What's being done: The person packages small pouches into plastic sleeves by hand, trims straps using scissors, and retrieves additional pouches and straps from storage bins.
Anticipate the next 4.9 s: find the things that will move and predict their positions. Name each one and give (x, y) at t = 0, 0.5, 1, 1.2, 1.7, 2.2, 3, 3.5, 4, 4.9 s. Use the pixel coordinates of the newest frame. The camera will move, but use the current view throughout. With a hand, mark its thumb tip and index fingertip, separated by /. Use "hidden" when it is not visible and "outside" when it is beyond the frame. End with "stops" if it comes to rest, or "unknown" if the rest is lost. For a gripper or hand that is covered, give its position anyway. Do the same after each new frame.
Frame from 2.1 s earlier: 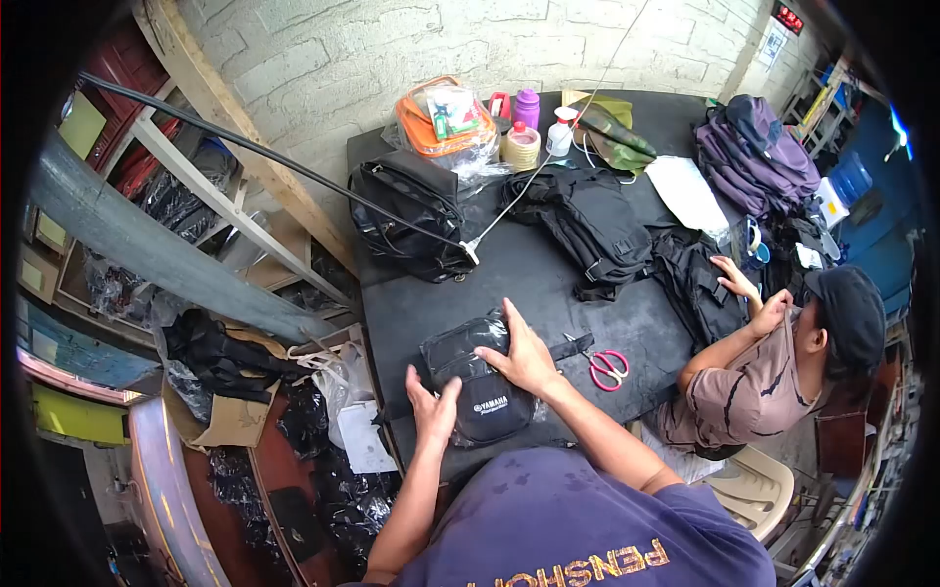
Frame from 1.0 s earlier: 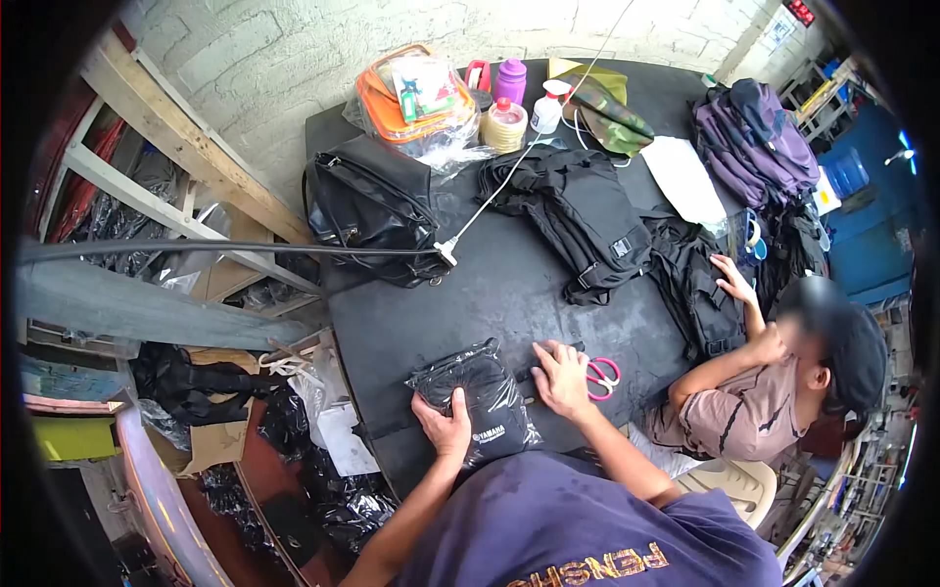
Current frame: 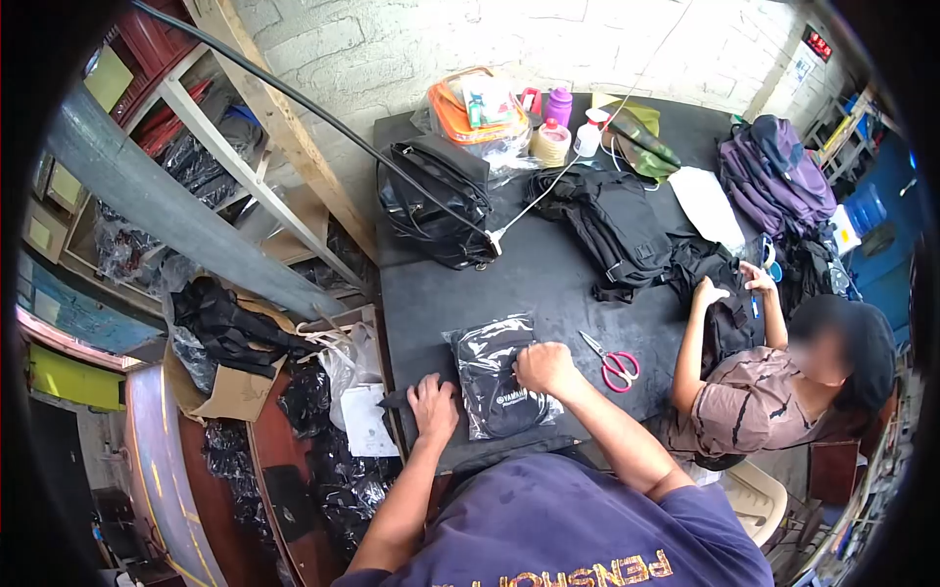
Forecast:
long black fabric strip: (448, 390) (498, 383) (515, 382) (504, 381) (500, 403) (497, 401) (499, 408) (504, 423) (497, 402) (502, 403)
left hand: (454, 398)/(447, 385) (492, 367)/(479, 362) (508, 395)/(509, 387) (504, 395)/(504, 384) (506, 411)/(506, 412) (490, 384)/(502, 401) (494, 381)/(482, 367) (489, 406)/(488, 399) (494, 406)/(498, 410) (497, 401)/(500, 400)
right hand: (516, 366)/(529, 369) (518, 379)/(525, 380) (524, 370)/(526, 384) (506, 374)/(514, 378) (492, 375)/(499, 367) (499, 419)/(506, 404) (525, 419)/(535, 417) (527, 427)/(540, 423) (507, 402)/(503, 399) (510, 407)/(513, 402)

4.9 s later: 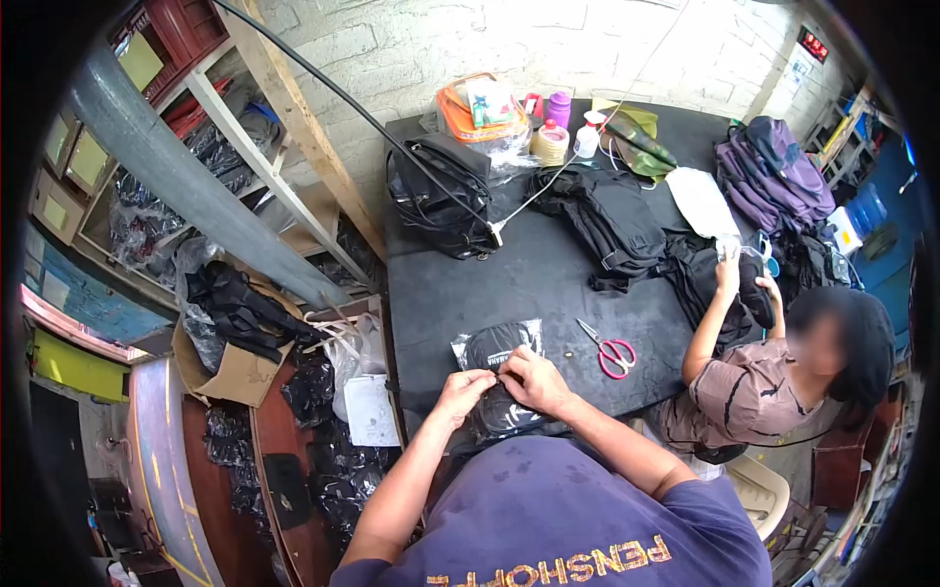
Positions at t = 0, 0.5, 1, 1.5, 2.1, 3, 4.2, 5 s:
stack of plastic-wrapped black pouches: (502, 376) (502, 376) (502, 376) (502, 376) (502, 376) (368, 431) hidden hidden
pink-handled scissors: (608, 351) (608, 351) (603, 349) (551, 381) (579, 347) stops
long black fabric strip: (498, 379) (492, 387) (484, 381) (485, 379) (415, 427) outside hidden (286, 511)
left hand: (494, 378)/(497, 377) (483, 385)/(481, 386) (477, 365)/(472, 359) (481, 360)/(477, 354) (390, 456)/(388, 457) outside unknown
right hand: (505, 380)/(508, 376) (517, 381)/(519, 376) (612, 366)/(616, 357) (556, 395)/(567, 362) (579, 360)/(590, 342) (371, 428)/(370, 433) outside (428, 531)/(316, 517)

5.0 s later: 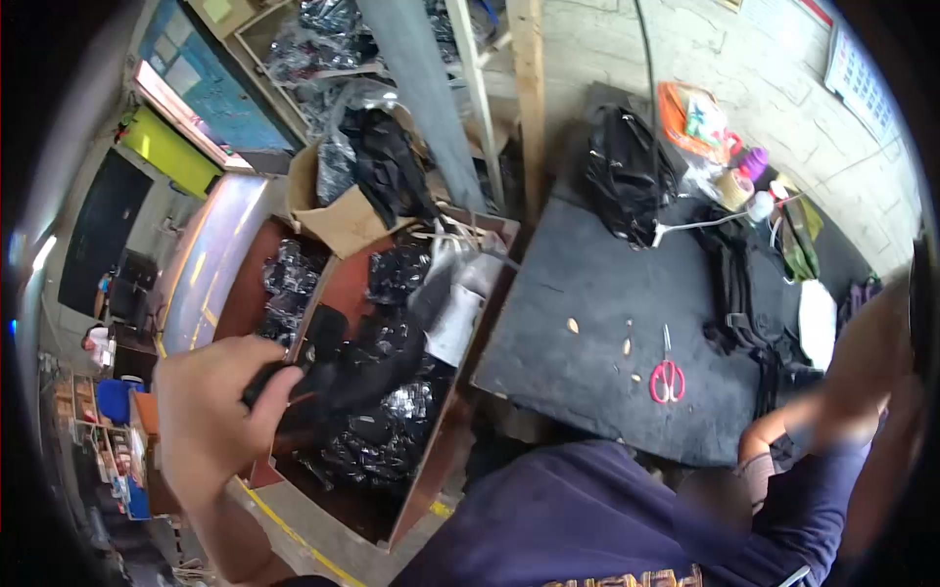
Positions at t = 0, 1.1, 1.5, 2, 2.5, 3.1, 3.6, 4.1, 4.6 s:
long black fabric strip: (374, 367) (568, 345) (585, 351) stops
wrapped black Yamaha pouch: hidden hidden hidden hidden (406, 389) (420, 398) (361, 374) (429, 323) (572, 343)
wrapped black Yamaha pouch: hidden hidden hidden hidden hidden hidden (416, 397) (574, 348) (637, 354)
left hand: (278, 368)/(268, 360) (478, 333)/(476, 324) (473, 389)/(467, 373) (397, 455)/(389, 450) (410, 406)/(415, 415) (432, 408)/(442, 414) (355, 401)/(366, 392) (412, 363)/(421, 344) (540, 357)/(545, 324)
right hand: (602, 457)/(539, 391) (656, 367)/(666, 373) (500, 531)/(472, 525) (443, 340)/(435, 330) (462, 372)/(459, 362) (466, 371)/(462, 362) (459, 375)/(459, 360) (606, 350)/(610, 333) (668, 346)/(691, 321)

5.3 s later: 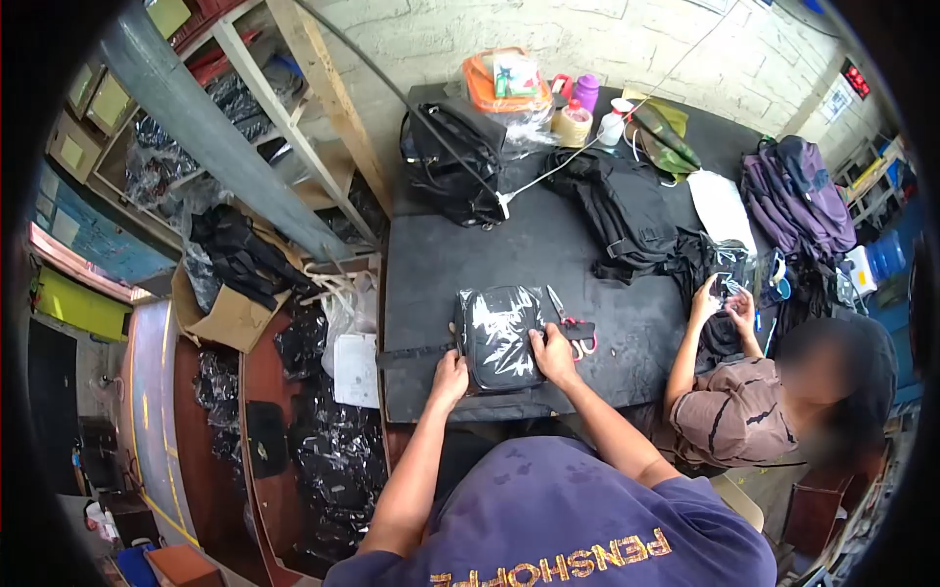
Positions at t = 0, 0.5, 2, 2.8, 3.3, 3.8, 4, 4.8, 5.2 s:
wrapped black Yamaha pouch: hidden hidden (336, 400) (334, 397) (329, 443) (271, 435) (296, 411) (338, 325) (340, 332)
wrapped black Yamaha pouch: hidden hidden hidden hidden (354, 428) (338, 463) (362, 436) (412, 364) (408, 373)
small white string scrap: hidden hidden hidden hidden hidden (298, 455) (335, 359) (663, 220) (663, 220)
left hand: (461, 349)/(459, 351) (451, 381)/(450, 371) (346, 415)/(336, 417) (346, 409)/(340, 410) (332, 450)/(331, 460) (300, 464)/(287, 466) (312, 444)/(296, 445) (328, 360)/(313, 360) (337, 363)/(325, 366)
right hand: (530, 333)/(542, 331) (547, 342)/(549, 336) (364, 375)/(359, 370) (366, 376)/(361, 371) (360, 378)/(357, 374) (296, 450)/(294, 440) (352, 353)/(355, 350) (599, 256)/(596, 251) (444, 383)/(432, 380)

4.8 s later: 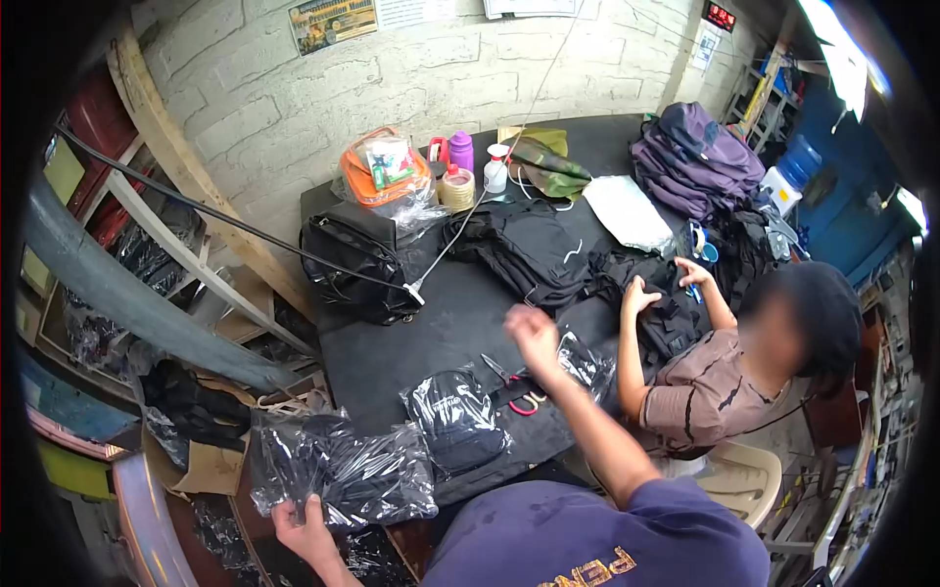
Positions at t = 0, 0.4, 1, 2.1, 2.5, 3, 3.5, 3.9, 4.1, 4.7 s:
wrapped black Yamaha pouch: (304, 462) (308, 466) (309, 499) (334, 474) (319, 446) (401, 451) (490, 418) (470, 420) (467, 416) (452, 429)
wrapped black Yamaha pouch: (382, 477) (382, 484) (502, 375) (386, 507) (460, 414) (473, 457) hidden hidden hidden hidden
left hand: (308, 496)/(295, 500) (317, 494)/(308, 500) (285, 512)/(290, 515) (333, 493)/(328, 492) (293, 478)/(278, 464) (409, 515)/(412, 502) (463, 431)/(431, 425) (455, 451)/(418, 416) (456, 444)/(443, 414) (423, 433)/(420, 427)
right hand: (516, 315)/(512, 310) (417, 483)/(405, 483) (525, 433)/(527, 398) (413, 516)/(423, 500) (493, 452)/(487, 460) (480, 445)/(467, 462) (508, 403)/(500, 403) (503, 404)/(493, 404) (489, 406)/(486, 406) (465, 418)/(487, 381)

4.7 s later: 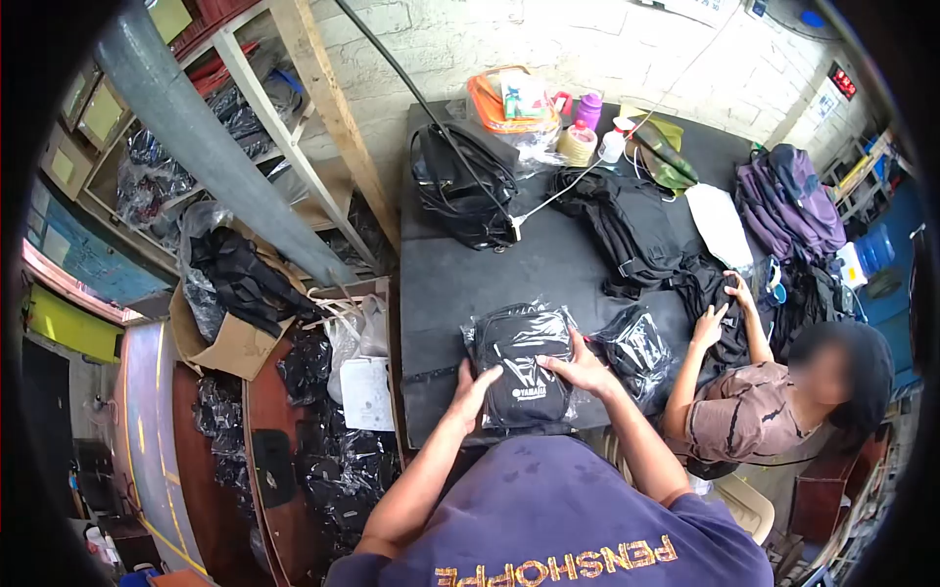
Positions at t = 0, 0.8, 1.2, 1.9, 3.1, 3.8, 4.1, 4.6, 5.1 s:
long black fabric strip: (433, 376) (433, 376) (433, 376) (597, 337) (581, 345) (466, 379) (509, 373) (507, 362) (503, 364)
wrapped black Yamaha pouch: (523, 367) (519, 362) (521, 355) (518, 365) (520, 364) (517, 359) (517, 359) (500, 384) (491, 375)
left hand: (495, 363)/(487, 357) (487, 343)/(500, 354) (505, 344)/(508, 355) (503, 355)/(477, 357) (508, 351)/(469, 347) (454, 382)/(450, 369) (489, 373)/(480, 371) (499, 375)/(494, 363) (497, 376)/(495, 371)
right hand: (542, 359)/(567, 331) (532, 284)/(528, 283) (548, 322)/(538, 340) (588, 334)/(591, 328) (602, 332)/(612, 335) (520, 367)/(529, 365) (519, 369)/(526, 368) (515, 362)/(517, 371) (506, 362)/(514, 367)

